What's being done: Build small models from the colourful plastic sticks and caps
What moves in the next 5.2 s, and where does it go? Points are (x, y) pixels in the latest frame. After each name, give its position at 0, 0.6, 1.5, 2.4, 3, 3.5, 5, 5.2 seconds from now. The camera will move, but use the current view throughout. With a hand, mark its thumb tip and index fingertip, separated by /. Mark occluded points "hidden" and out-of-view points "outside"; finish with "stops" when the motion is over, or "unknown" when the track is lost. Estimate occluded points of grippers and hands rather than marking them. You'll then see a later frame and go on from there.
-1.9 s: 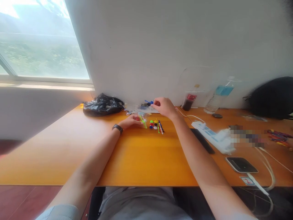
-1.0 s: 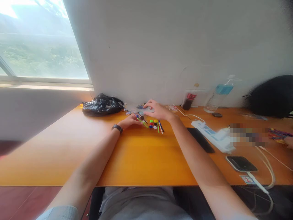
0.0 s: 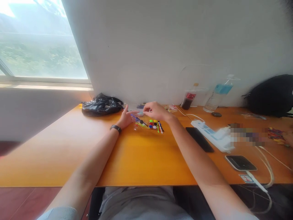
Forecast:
blue and black stick models: (141, 122) (145, 112) (146, 109) (148, 112) (152, 119) (148, 108) (155, 115) hidden
clear plastic zip bag: (141, 120) (144, 112) (145, 107) (145, 110) (151, 118) (151, 110) (153, 115) (155, 108)
left hand: (128, 104)/(139, 112) (143, 105)/(145, 107) (142, 95)/(142, 94) (146, 101)/(146, 97) (149, 109)/(147, 109) (143, 98)/(145, 98) (142, 106)/(141, 108) (140, 105)/(140, 107)
right hand: (146, 113)/(145, 114) (148, 102)/(148, 100) (156, 92)/(154, 94) (149, 98)/(148, 99) (148, 109)/(148, 112) (154, 98)/(152, 99) (154, 105)/(155, 108) (165, 98)/(166, 102)

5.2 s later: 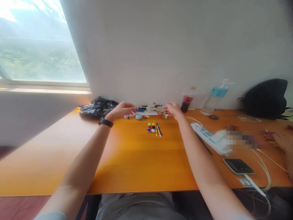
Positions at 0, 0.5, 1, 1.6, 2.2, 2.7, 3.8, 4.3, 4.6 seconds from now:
yellow plastic cap: (153, 124) (153, 124) (153, 124) (153, 124) (153, 124) (140, 143) (141, 137) stops
yellow plastic stick: (156, 127) (156, 127) (156, 127) (156, 127) (156, 127) (145, 146) (144, 139) (142, 139) (139, 139)
green plastic cap: (149, 125) (149, 125) (144, 132) (135, 142) stops
red plastic cap: (149, 128) (149, 128) (149, 127) (143, 137) (135, 149) stops
white plastic cap: (153, 130) (153, 130) (152, 131) (140, 156) stops
blue plastic cap: (149, 130) (149, 130) (148, 130) (133, 154) stops
left hand: (138, 109)/(137, 110) (141, 121)/(143, 118) (138, 129)/(139, 125) (135, 130)/(137, 126) (142, 142)/(143, 141) (143, 145)/(142, 143) (144, 140)/(144, 138) (142, 140)/(144, 138) (139, 139)/(141, 138)
right hand: (162, 101)/(163, 105) (156, 120)/(157, 118) (147, 131)/(147, 123) (133, 158)/(132, 144) (148, 140)/(143, 142) (150, 143)/(148, 145) (144, 139)/(143, 140) stops

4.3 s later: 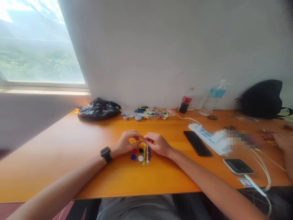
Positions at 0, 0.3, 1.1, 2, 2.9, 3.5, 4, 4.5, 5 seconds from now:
yellow plastic cap: (140, 139) (140, 139) (143, 136) (141, 134) (143, 136) (155, 134) (156, 135) (156, 135) hidden
yellow plastic stick: (142, 140) (139, 141) (144, 136) (142, 133) (144, 136) (154, 133) (156, 131) stops
green plastic cap: (135, 145) (135, 145) (135, 145) (135, 145) (135, 145) (136, 144) (137, 140) (138, 139) (138, 137)
green plastic stick: (145, 155) (145, 155) (145, 155) (145, 155) (145, 155) (145, 155) (145, 155) (145, 157) (146, 147)
left hand: (142, 141)/(144, 139) (139, 140)/(141, 139) (142, 139)/(145, 136) (140, 136)/(139, 135) (142, 139)/(141, 137) (136, 146)/(138, 145) (139, 142)/(138, 139) (140, 142)/(140, 140) (140, 140)/(139, 137)
right hand: (144, 141)/(144, 142) (145, 139)/(144, 142) (150, 135)/(146, 137) (153, 129)/(151, 142) (145, 138)/(145, 137) (154, 133)/(157, 135) (148, 146)/(144, 149) (145, 157)/(145, 156) (146, 147)/(146, 146)

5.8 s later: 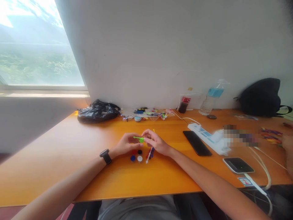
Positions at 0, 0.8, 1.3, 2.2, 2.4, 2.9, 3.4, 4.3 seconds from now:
yellow plastic stick: (154, 130) (154, 130) (154, 130) (154, 130) (154, 130) (154, 130) (154, 130) (150, 136)
green plastic cap: (141, 140) (140, 140) (139, 142) (142, 140) (141, 138) (139, 136) (143, 128) (137, 121)
green plastic stick: (141, 139) (141, 140) (140, 142) (141, 143) (141, 138) (140, 135) (144, 129) (137, 121)
left hand: (144, 145)/(144, 141) (140, 142)/(141, 141) (140, 143)/(139, 143) (142, 140)/(144, 139) (140, 139)/(139, 137) (139, 137)/(138, 135) (146, 129)/(146, 129) (137, 121)/(137, 120)
right hand: (143, 138)/(143, 137) (144, 141)/(144, 142) (144, 141)/(144, 143) (146, 136)/(144, 138) (148, 134)/(144, 127) (157, 125)/(158, 143) (168, 116)/(163, 130) (152, 133)/(155, 134)

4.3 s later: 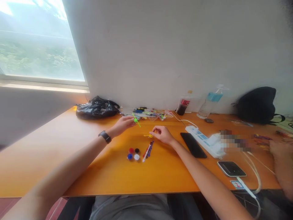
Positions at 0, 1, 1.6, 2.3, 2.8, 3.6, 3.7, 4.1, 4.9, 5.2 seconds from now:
yellow plastic cap: (150, 136) (143, 133) stops
yellow plastic stick: (148, 136) (143, 132) stops
green plastic cap: (136, 120) (137, 135) (140, 134) stops
green plastic stick: (136, 120) (138, 134) stops
red plastic cap: (131, 150) (131, 150) (131, 150) (132, 142) (134, 138) (137, 140) (138, 140) (138, 140) (137, 133) (139, 133)
red plastic stick: (146, 152) (146, 152) (146, 152) (144, 152) (143, 143) (140, 140) (140, 140) (139, 141) (138, 134) (138, 135)
left hand: (136, 120)/(136, 120) (138, 136)/(137, 136) (135, 142)/(135, 143) (132, 147)/(132, 143) (134, 143)/(138, 138) (138, 145)/(141, 141) (138, 145)/(141, 141) (140, 144)/(141, 142) (138, 131)/(138, 133) (139, 134)/(140, 132)
right hand: (150, 133)/(153, 134) (148, 139)/(145, 138) (148, 149)/(147, 150) (147, 149)/(147, 149) (146, 143)/(147, 143) (139, 142)/(138, 140) (140, 142)/(138, 140) (139, 143)/(140, 141) (144, 134)/(142, 135) (146, 132)/(143, 129)

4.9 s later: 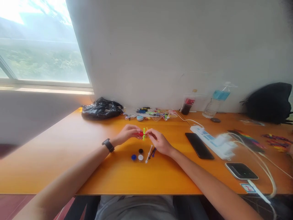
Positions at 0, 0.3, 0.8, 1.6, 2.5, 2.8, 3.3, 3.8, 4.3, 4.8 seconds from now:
red plastic cap: (141, 134) (143, 133) (141, 131) (135, 131) (136, 133) (136, 134) (137, 134) (137, 135) hidden hidden
red plastic stick: (142, 134) (142, 135) (141, 132) (135, 129) (137, 134) (138, 135) (139, 134) (139, 135) hidden hidden
white plastic cap: (141, 158) (141, 158) (141, 158) (141, 158) (141, 158) (141, 158) (140, 158) (141, 150) (145, 138) (143, 134)
white plastic stick: (149, 155) (149, 155) (149, 155) (149, 155) (146, 155) (144, 150) (144, 155) (146, 147) (148, 138) (147, 134)
left hand: (141, 132)/(142, 134) (143, 135)/(144, 132) (142, 132)/(141, 131) (139, 130)/(136, 131) (134, 133)/(139, 129) (135, 136)/(138, 131) (140, 134)/(139, 132) (137, 127)/(138, 128) (148, 142)/(146, 140) (147, 138)/(146, 135)
right hand: (148, 135)/(145, 136) (149, 132)/(147, 129) (153, 130)/(159, 146) (146, 140)/(150, 146) (147, 154)/(149, 153) (146, 148)/(148, 148) (141, 162)/(140, 158) (141, 150)/(143, 149) (145, 138)/(146, 139) (148, 134)/(146, 135)

